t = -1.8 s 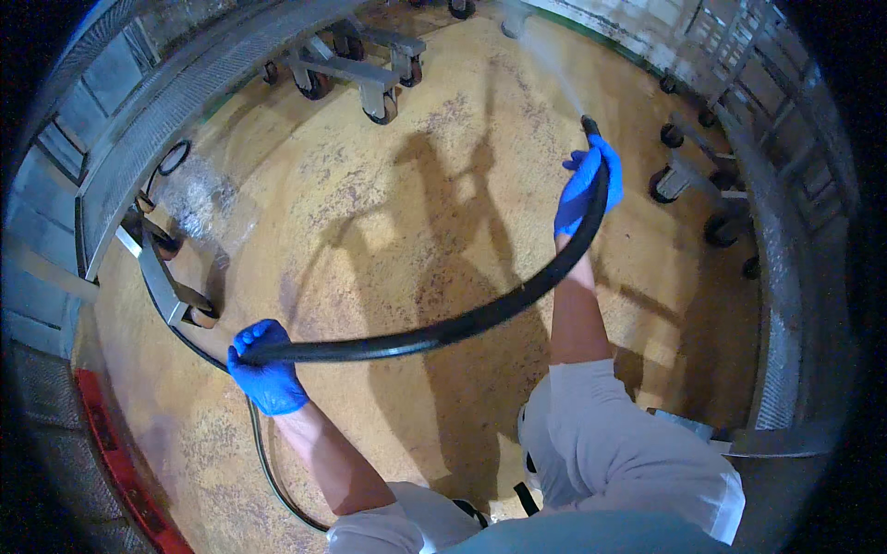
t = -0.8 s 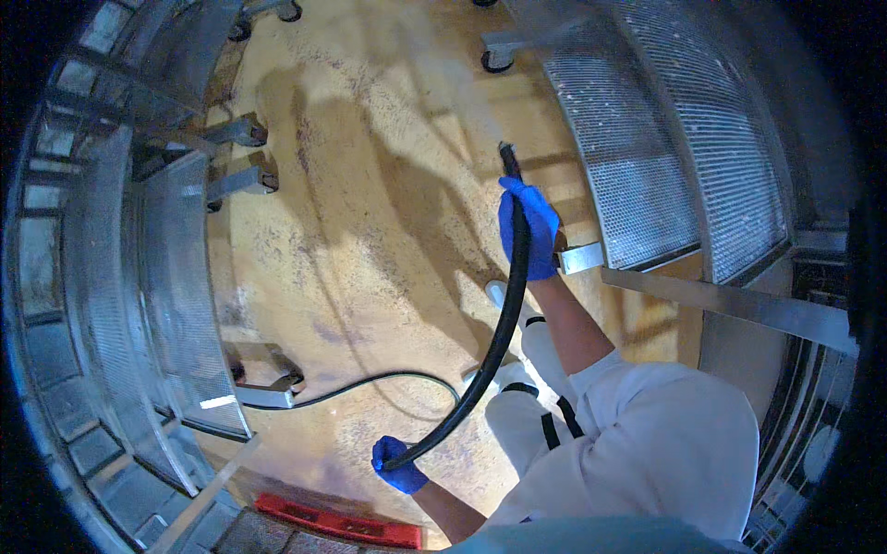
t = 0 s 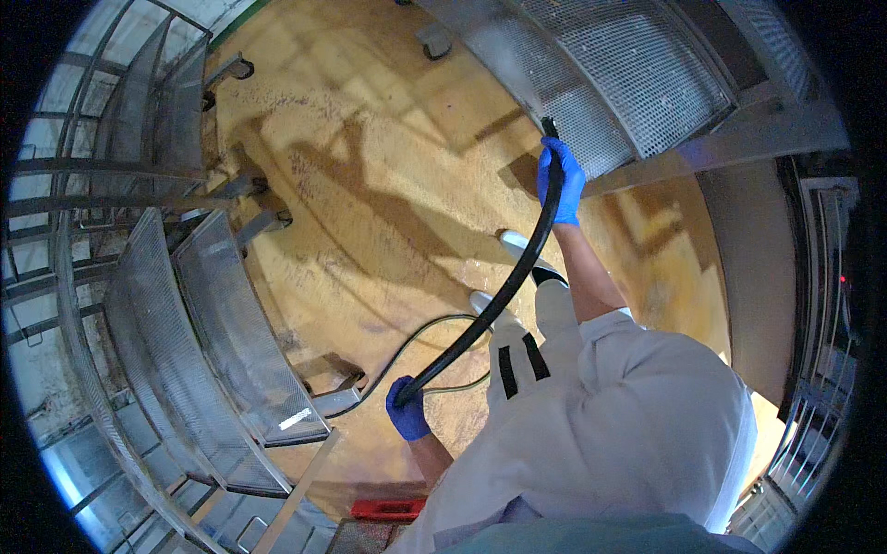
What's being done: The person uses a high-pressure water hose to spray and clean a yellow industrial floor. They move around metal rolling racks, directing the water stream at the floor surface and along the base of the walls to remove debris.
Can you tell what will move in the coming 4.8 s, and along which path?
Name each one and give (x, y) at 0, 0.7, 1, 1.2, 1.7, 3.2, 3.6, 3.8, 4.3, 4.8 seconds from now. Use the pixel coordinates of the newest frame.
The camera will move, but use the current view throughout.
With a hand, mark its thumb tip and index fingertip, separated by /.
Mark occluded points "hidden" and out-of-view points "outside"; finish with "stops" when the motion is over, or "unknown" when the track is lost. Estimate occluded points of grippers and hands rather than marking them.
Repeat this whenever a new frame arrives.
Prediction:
black water hose: (499, 302) (449, 306) (426, 247) (399, 186) (309, 59) outside outside outside outside outside
left hand: (413, 387)/(411, 382) (379, 372)/(375, 362) (367, 335)/(361, 328) (349, 307)/(345, 304) (256, 197)/(261, 198) (231, 42)/(240, 44) (207, 16)/(214, 9) (197, 13)/(202, 2) outside outside
right hand: (548, 153)/(548, 144) (493, 139)/(485, 132) (452, 77)/(442, 77) (413, 36)/(403, 38) outside outside outside outside outside outside

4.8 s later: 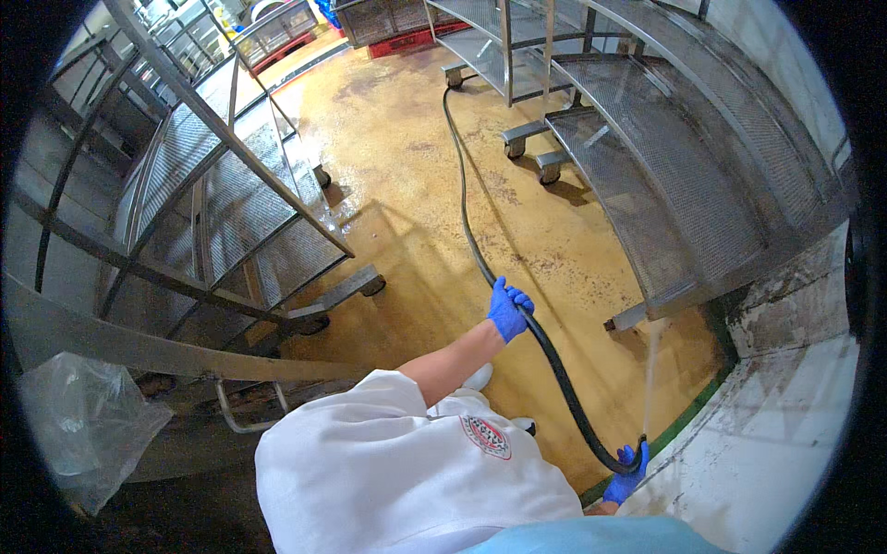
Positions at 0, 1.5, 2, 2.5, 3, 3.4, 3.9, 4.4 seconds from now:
black water hose: (567, 388) (559, 441) (557, 439) (562, 440) (567, 440) (566, 443) (595, 443) (589, 446)
left hand: (504, 277)/(506, 297) (516, 301)/(506, 317) (498, 305)/(487, 315) (496, 300)/(486, 310) (498, 301)/(486, 310) (494, 305)/(482, 311) (501, 297)/(490, 305) (500, 298)/(491, 311)
right hand: (636, 458)/(645, 445) (613, 488)/(623, 489) (625, 476)/(637, 474) (641, 467)/(654, 462) (649, 469)/(663, 465) (653, 470)/(668, 464) (696, 486)/(720, 485) (699, 486)/(724, 485)

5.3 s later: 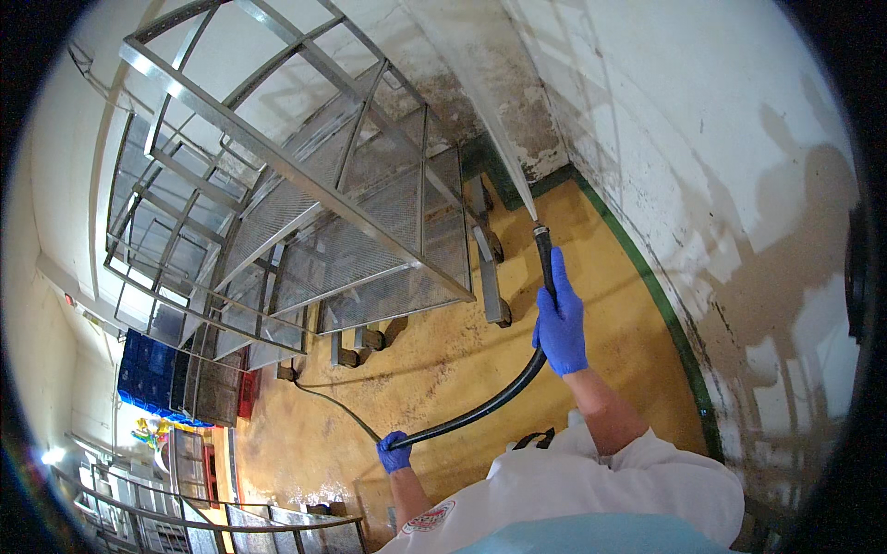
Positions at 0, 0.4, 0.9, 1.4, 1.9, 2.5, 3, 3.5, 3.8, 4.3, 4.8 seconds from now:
black water hose: (488, 407) (490, 404) (495, 402) (490, 397) (495, 393) (515, 391) (494, 424) (472, 464) (472, 468) (480, 467) (482, 464)
left hand: (378, 439)/(384, 449) (379, 440)/(384, 449) (381, 439)/(386, 448) (381, 435)/(386, 445) (379, 436)/(386, 445) (387, 424)/(391, 433) (388, 409)/(393, 419) (391, 414)/(395, 426) (392, 415)/(395, 427) (388, 423)/(390, 434) (391, 417)/(395, 428)
right hand: (550, 295)/(560, 254) (550, 297)/(560, 256) (553, 299)/(562, 261) (547, 293)/(561, 250) (558, 292)/(575, 255) (585, 299)/(608, 266) (592, 363)/(626, 335) (574, 448)/(616, 427) (581, 452)/(621, 432) (591, 446)/(623, 429) (603, 454)/(631, 443)

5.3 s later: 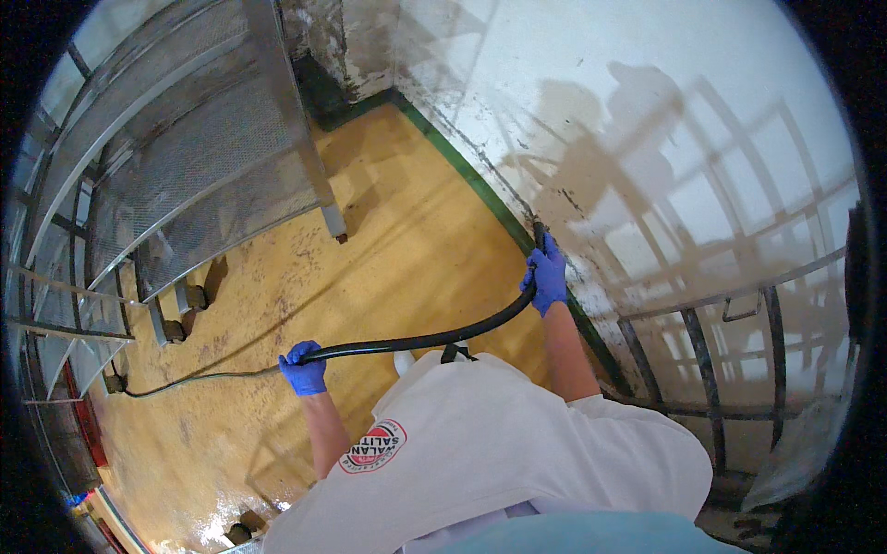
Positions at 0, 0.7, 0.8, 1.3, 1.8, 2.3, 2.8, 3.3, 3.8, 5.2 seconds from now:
black water hose: (437, 339) (421, 328) (422, 327) (415, 329) (420, 317) (411, 314) (405, 314) (406, 323) (399, 332) (453, 321)
left hand: (277, 355)/(291, 365) (272, 368)/(283, 378) (270, 368)/(282, 378) (271, 373)/(284, 382) (268, 372)/(281, 382) (269, 376)/(283, 384) (268, 383)/(281, 390) (269, 380)/(283, 387) (271, 378)/(285, 386) (324, 341)/(344, 340)
right hand: (535, 253)/(546, 232) (508, 227)/(520, 204) (507, 226)/(519, 203) (499, 223)/(512, 201) (504, 214)/(521, 192) (487, 195)/(501, 171) (478, 199)/(489, 177) (488, 229)/(497, 214) (489, 251)/(491, 242) (532, 275)/(531, 277)

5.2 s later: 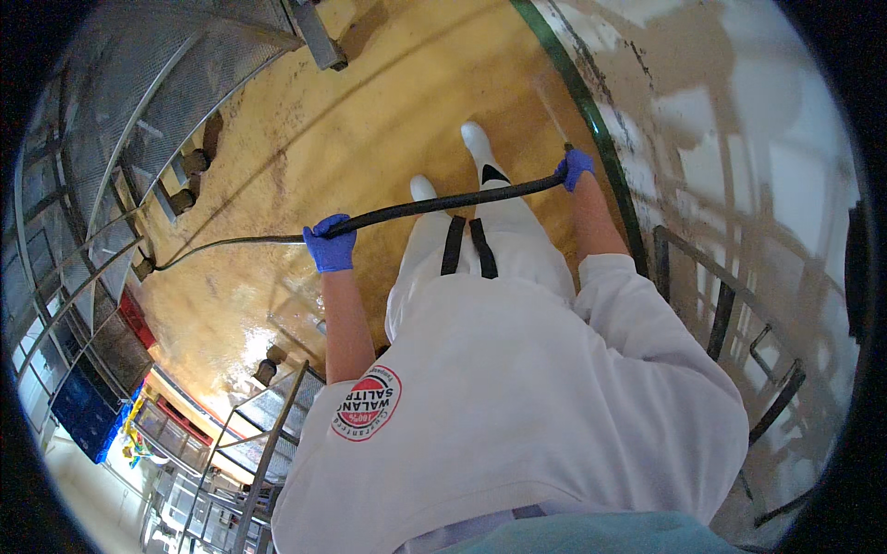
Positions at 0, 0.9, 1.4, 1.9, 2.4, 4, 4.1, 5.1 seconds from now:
black water hose: (450, 202) (423, 236) (414, 244) (406, 256) (403, 256) (424, 147) (424, 146) (413, 142)
left hand: (301, 228)/(319, 230) (293, 254)/(306, 259) (290, 273)/(305, 272) (286, 293)/(297, 294) (288, 299)/(301, 303) (281, 244)/(291, 252) (281, 241)/(291, 252) (278, 231)/(287, 241)
right hand: (568, 150)/(566, 153) (534, 209)/(539, 206) (524, 202)/(524, 200) (480, 198)/(490, 202) (479, 163)/(479, 168) (473, 35)/(466, 24) (470, 31)/(462, 19) (453, 22)/(442, 12)

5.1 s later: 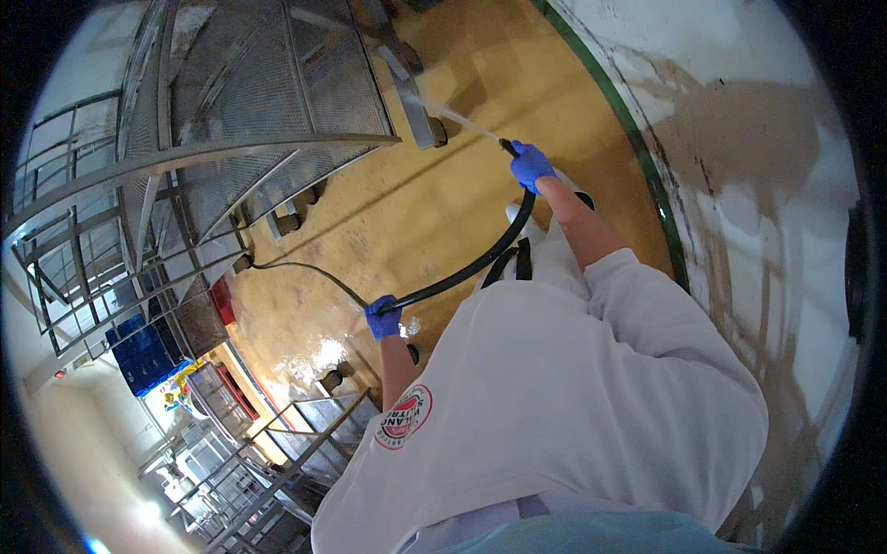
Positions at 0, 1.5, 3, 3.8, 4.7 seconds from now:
black water hose: (475, 266) (475, 227) (474, 265) (466, 237) (422, 259)
left hand: (365, 304)/(371, 314) (380, 295)/(393, 294) (417, 309)/(422, 306) (403, 276)/(408, 268) (401, 253)/(413, 249)
right hand: (519, 160)/(513, 145) (518, 107)/(516, 109) (477, 221)/(479, 221) (509, 244)/(508, 243) (514, 265)/(522, 278)

